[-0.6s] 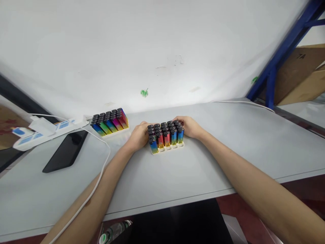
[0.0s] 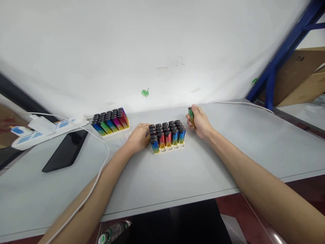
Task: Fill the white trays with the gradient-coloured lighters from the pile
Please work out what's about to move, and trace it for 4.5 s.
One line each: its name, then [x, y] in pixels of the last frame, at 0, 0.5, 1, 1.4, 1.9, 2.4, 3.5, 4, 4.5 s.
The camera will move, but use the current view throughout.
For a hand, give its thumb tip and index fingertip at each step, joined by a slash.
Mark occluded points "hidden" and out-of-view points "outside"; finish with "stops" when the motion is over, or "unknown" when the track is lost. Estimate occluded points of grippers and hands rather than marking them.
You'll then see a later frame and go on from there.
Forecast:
green-yellow gradient lighter: [191, 117] [190, 118] [193, 117] [192, 117] [191, 119] [189, 120] [162, 145] stops
left hand: [150, 135]/[154, 137] [149, 134]/[153, 136] [150, 133]/[155, 134] [152, 126]/[157, 126] [157, 123]/[160, 126] [156, 123]/[159, 127] [158, 120]/[162, 129] [157, 119]/[162, 128] [163, 138]/[158, 117]
right hand: [191, 104]/[191, 110] [186, 107]/[188, 111] [191, 109]/[193, 118] [190, 108]/[191, 119] [189, 110]/[189, 120] [185, 108]/[190, 117] [158, 145]/[161, 139] [159, 144]/[162, 139] [173, 126]/[174, 112]

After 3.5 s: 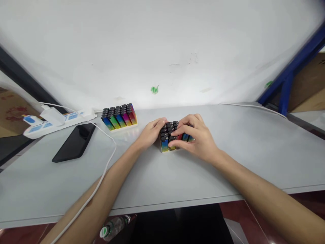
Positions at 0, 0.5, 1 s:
left hand: [169, 118]/[171, 127] [169, 116]/[172, 126] [175, 136]/[169, 115]
right hand: [169, 143]/[173, 137] [170, 142]/[173, 137] [186, 125]/[185, 110]

